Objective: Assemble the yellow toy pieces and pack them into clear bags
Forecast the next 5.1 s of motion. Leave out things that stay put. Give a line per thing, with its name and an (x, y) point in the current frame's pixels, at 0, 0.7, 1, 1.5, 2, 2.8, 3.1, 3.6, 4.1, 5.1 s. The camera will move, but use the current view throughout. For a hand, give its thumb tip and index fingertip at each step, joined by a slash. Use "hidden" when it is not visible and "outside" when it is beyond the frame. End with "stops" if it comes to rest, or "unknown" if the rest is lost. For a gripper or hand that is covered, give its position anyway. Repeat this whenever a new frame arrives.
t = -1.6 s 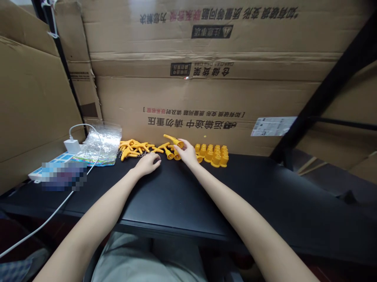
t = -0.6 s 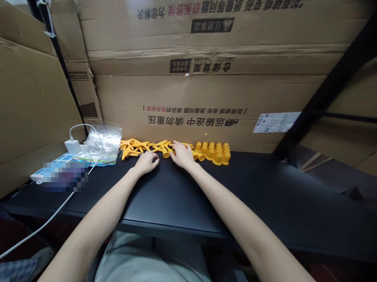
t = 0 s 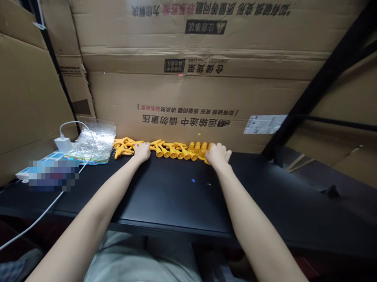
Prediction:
yellow flared toy cap: (208, 159) (203, 161) (182, 161) (175, 158) (169, 157) (170, 153) stops
yellow T-shaped toy handle with spring: (139, 144) (141, 142) (144, 139) (140, 145) (146, 148) (151, 149) stops
left hand: (149, 150)/(150, 147) (143, 146)/(144, 140) (148, 144)/(142, 138) (146, 145)/(143, 142) (148, 145)/(149, 144) (152, 148)/(148, 140) (152, 157)/(154, 151) (150, 157)/(151, 153) (151, 156)/(152, 153) (155, 154)/(151, 152)
right hand: (210, 151)/(210, 148) (202, 155)/(201, 150) (183, 154)/(181, 155) (171, 161)/(174, 160) (168, 159)/(167, 156) (168, 156)/(166, 151) (169, 156)/(167, 150) (170, 155)/(173, 152) (169, 151)/(170, 149) (170, 150)/(170, 152)

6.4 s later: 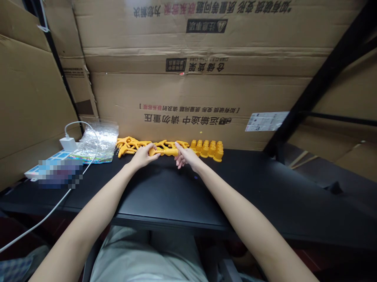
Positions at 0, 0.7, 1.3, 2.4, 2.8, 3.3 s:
yellow flared toy cap: (173, 152) (175, 148) (185, 150) (189, 153) (189, 153) hidden
yellow T-shaped toy handle with spring: (156, 152) (159, 149) (177, 141) (179, 145) (179, 145) hidden
yellow flared toy cap: (218, 157) (218, 157) (218, 157) (216, 157) (205, 160) (174, 159)
left hand: (160, 154)/(156, 152) (161, 154)/(157, 140) (160, 158)/(160, 158) (159, 160)/(160, 161) (156, 158)/(158, 160) (143, 148)/(147, 147)
right hand: (175, 141)/(174, 158) (178, 144)/(174, 147) (183, 151)/(181, 143) (217, 152)/(218, 147) (196, 150)/(200, 147) (172, 162)/(176, 158)

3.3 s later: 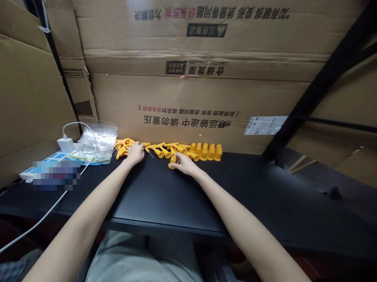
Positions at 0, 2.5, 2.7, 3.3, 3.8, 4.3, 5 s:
yellow T-shaped toy handle with spring: hidden hidden hidden (139, 146) (145, 139) (151, 155) (154, 155)
left hand: (142, 150)/(146, 149) (85, 157)/(75, 143) (105, 143)/(103, 134) (143, 151)/(148, 148) (144, 142)/(146, 139) (148, 157)/(151, 155) (153, 158)/(154, 153)
right hand: (170, 164)/(174, 161) (169, 166)/(173, 163) (169, 165)/(173, 164) (168, 166)/(173, 165) (174, 158)/(175, 155) (173, 158)/(171, 152) (168, 159)/(165, 153)

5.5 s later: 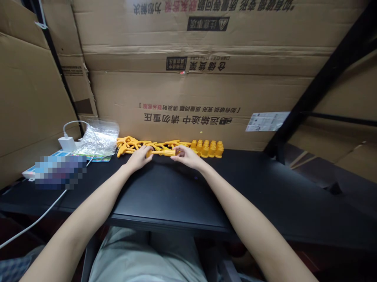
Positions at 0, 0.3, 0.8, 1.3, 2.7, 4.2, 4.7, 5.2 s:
yellow flared toy cap: (170, 153) (171, 152) (171, 151) (171, 151) (169, 149) (169, 150) (169, 151) (190, 139)
yellow T-shaped toy handle with spring: (153, 153) (153, 152) (154, 152) (154, 151) (153, 150) (153, 150) (153, 151) (178, 132)
left hand: (152, 155)/(154, 152) (152, 154)/(154, 151) (152, 154)/(154, 152) (152, 154)/(153, 150) (154, 154)/(153, 149) (155, 153)/(154, 149) (155, 153)/(154, 149) (157, 156)/(156, 142)
right hand: (170, 157)/(172, 153) (172, 145)/(174, 158) (171, 153)/(171, 148) (172, 147)/(174, 157) (171, 150)/(170, 145) (171, 153)/(169, 145) (171, 150)/(168, 150) (185, 139)/(189, 137)

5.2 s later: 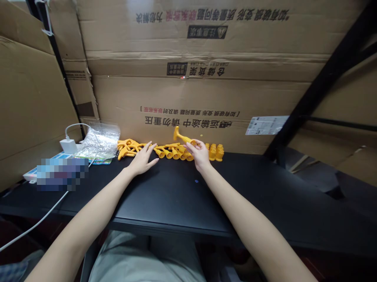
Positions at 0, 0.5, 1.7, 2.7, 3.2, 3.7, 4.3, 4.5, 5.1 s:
yellow flared toy cap: (190, 142) (178, 150) hidden hidden hidden hidden hidden hidden hidden
yellow T-shaped toy handle with spring: (178, 136) (172, 144) (171, 145) (171, 145) hidden hidden hidden hidden hidden
yellow flared toy cap: hidden (206, 157) (205, 156) (174, 159) (171, 158) (172, 159) (171, 157) stops
yellow T-shaped toy handle with spring: hidden hidden (123, 146) (126, 141) (134, 139) (147, 154) (154, 156) stops
left hand: (158, 159)/(157, 145) (156, 163)/(158, 158) (154, 162)/(155, 161) (127, 148)/(132, 142) (135, 145)/(144, 142) (146, 154)/(148, 147) (153, 158)/(156, 152) stops
right hand: (186, 142)/(189, 140) (177, 155)/(173, 148) (205, 155)/(201, 153) (172, 164)/(172, 159) (171, 161)/(168, 156) (172, 162)/(169, 157) (170, 160)/(165, 153) (170, 160)/(167, 150) (172, 146)/(176, 161)

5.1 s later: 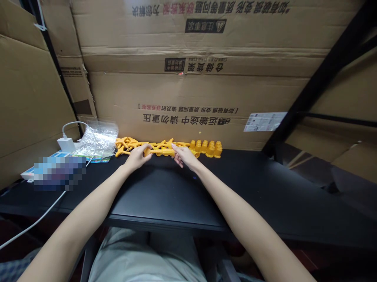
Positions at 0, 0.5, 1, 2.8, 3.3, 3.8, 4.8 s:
yellow flared toy cap: (169, 152) (168, 148) (168, 149) (180, 145) (183, 142) (184, 135) (173, 150)
yellow T-shaped toy handle with spring: (151, 151) (150, 150) (150, 150) (162, 144) (166, 140) (170, 130) (168, 144)
right hand: (170, 143)/(174, 158) (169, 152)/(167, 145) (168, 150)/(167, 147) (182, 140)/(178, 144) (186, 137)/(182, 140) (181, 132)/(186, 135) (174, 151)/(171, 145)

